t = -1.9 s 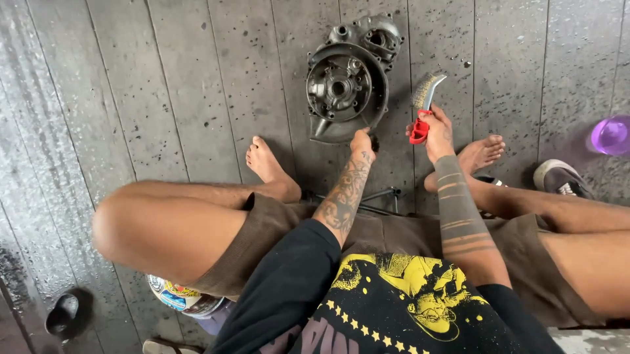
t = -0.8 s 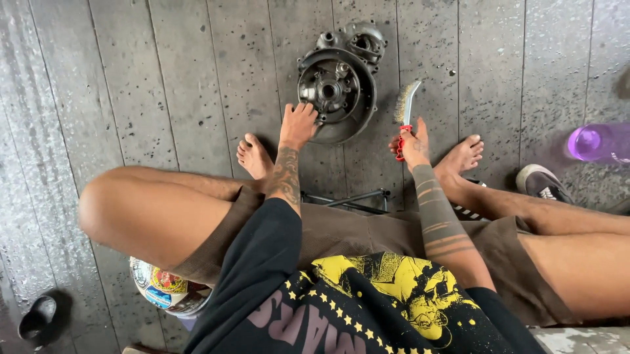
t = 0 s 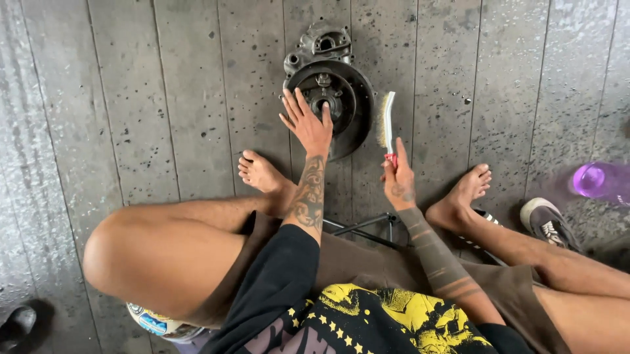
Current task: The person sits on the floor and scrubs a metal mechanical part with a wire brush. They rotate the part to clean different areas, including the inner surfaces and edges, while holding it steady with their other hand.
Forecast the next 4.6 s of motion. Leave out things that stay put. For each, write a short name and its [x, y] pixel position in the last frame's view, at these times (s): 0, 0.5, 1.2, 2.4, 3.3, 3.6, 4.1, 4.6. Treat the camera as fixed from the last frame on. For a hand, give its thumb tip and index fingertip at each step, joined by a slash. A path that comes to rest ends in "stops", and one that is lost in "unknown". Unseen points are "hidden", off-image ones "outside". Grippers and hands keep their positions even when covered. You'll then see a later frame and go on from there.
gray metal engine casing: [328, 93] [324, 84] stops
red-handled wire brush: [388, 135] [369, 109] [368, 97] [362, 92] [363, 97] [369, 104] [367, 95] [364, 92]
right hand: [391, 160]/[404, 139] [378, 133]/[378, 117] [380, 121]/[380, 102] [372, 132]/[364, 100] [367, 139]/[373, 105] [373, 130]/[373, 106] [378, 123]/[380, 104] [374, 122]/[374, 100]

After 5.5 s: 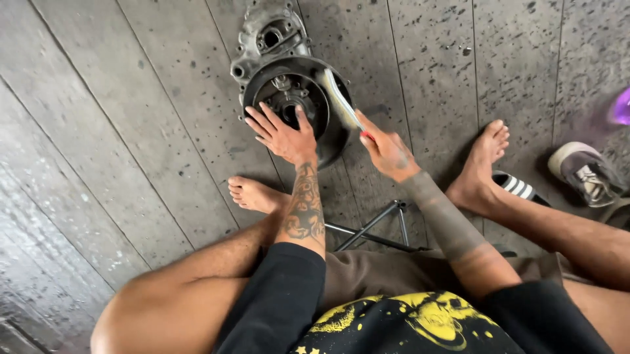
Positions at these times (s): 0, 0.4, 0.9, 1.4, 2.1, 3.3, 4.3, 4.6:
red-handled wire brush: [348, 111] [351, 115] [346, 111] [340, 100] [339, 108] [333, 93] [380, 150] [400, 136]
left hand: [298, 104]/[260, 102] [299, 103]/[261, 102] [299, 105]/[261, 103] [297, 104]/[261, 103] [295, 105]/[259, 104] [300, 104]/[263, 102] [291, 105]/[244, 113] [260, 100]/[240, 88]
right hand: [364, 138]/[358, 113] [367, 141]/[358, 119] [361, 141]/[355, 115] [354, 138]/[351, 111] [345, 149]/[347, 122] [345, 139]/[334, 103] [381, 180]/[390, 147] [400, 166]/[413, 137]

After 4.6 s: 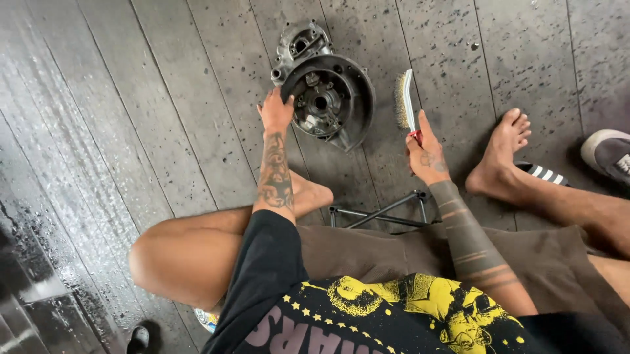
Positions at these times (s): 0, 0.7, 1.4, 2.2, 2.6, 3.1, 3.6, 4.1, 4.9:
gray metal engine casing: [320, 89] [317, 110] [316, 106] [314, 102] stops
red-handled wire brush: [409, 110] [403, 111] [368, 112] [370, 106] [369, 103] [352, 84] [345, 78] [353, 85] [365, 102]
left hand: [292, 95]/[278, 86] [296, 135]/[282, 136] [313, 112]/[282, 107] [312, 108]/[282, 104] stops
right hand: [410, 138]/[422, 112] [404, 142]/[414, 117] [385, 137]/[380, 118] [385, 145]/[373, 111] [384, 144]/[371, 108] [375, 122]/[365, 92] [356, 109]/[361, 101] [368, 116]/[361, 92] [367, 129]/[373, 112]

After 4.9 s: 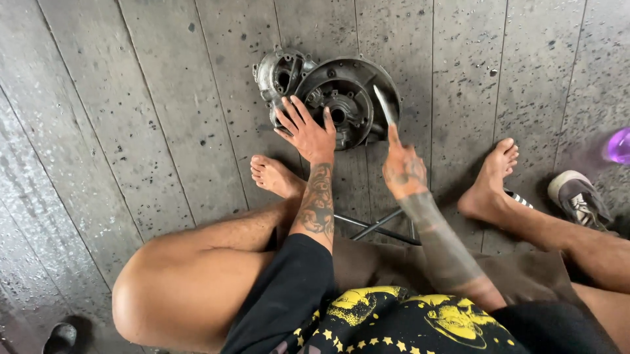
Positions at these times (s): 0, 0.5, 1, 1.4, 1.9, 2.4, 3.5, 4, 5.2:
red-handled wire brush: [389, 117] [390, 108] [385, 103] [384, 107] [391, 116] [385, 92] [391, 118] [394, 124] [351, 66]
right hand: [387, 148]/[393, 128] [391, 148]/[396, 117] [378, 151]/[386, 115] [384, 151]/[387, 115] [393, 153]/[396, 118] [386, 139]/[390, 112] [401, 144]/[401, 116] [403, 152]/[399, 123] [381, 80]/[361, 65]

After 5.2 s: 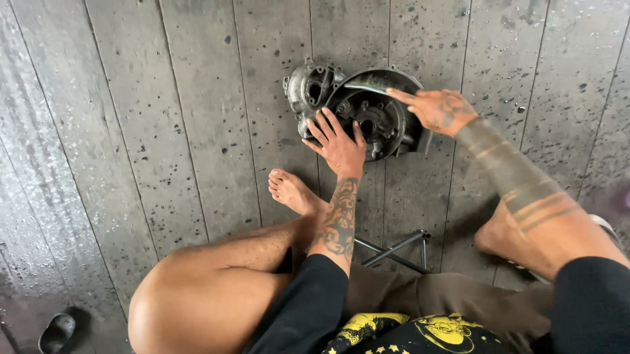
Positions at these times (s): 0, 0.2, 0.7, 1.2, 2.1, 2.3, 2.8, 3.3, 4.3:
red-handled wire brush: [381, 90] [425, 106] [418, 129] [430, 130] [438, 154] [432, 151] [417, 147] [413, 148] [428, 161]
right hand: [410, 107]/[391, 91] [444, 138]/[434, 116] [424, 160]/[426, 136] [431, 164]/[435, 137] [441, 176]/[437, 160] [430, 179]/[430, 159] [413, 179]/[422, 152] [408, 172]/[418, 152] [433, 191]/[436, 164]

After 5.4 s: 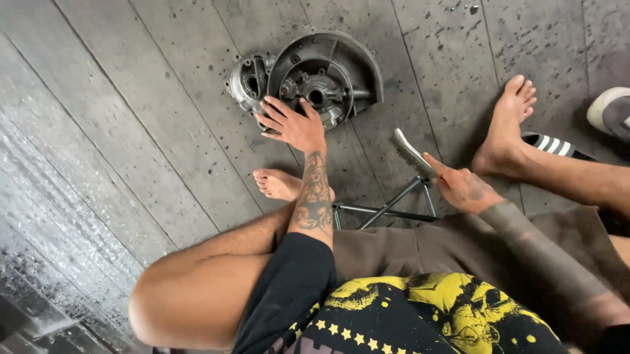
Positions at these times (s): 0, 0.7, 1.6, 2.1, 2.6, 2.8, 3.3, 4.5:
gray metal engine casing: [308, 82] [309, 87] [315, 77] [325, 88] [339, 83] [349, 73] [360, 69] [369, 97]
red-handled wire brush: [418, 158] [432, 116] [460, 115] [458, 97] [409, 109] [424, 113] [406, 117] [440, 114]
left hand: [300, 100]/[267, 98] [323, 53]/[296, 32] [276, 75]/[273, 97] [292, 118]/[309, 126] [328, 126]/[336, 132] [352, 118]/[357, 125] [301, 74]/[277, 66] [320, 96]/[315, 96]
right hand: [436, 180]/[420, 156] [450, 147]/[446, 114] [463, 146]/[467, 109] [459, 128]/[466, 102] [413, 143]/[418, 114] [423, 145]/[434, 114] [403, 151]/[421, 117] [436, 146]/[455, 113]

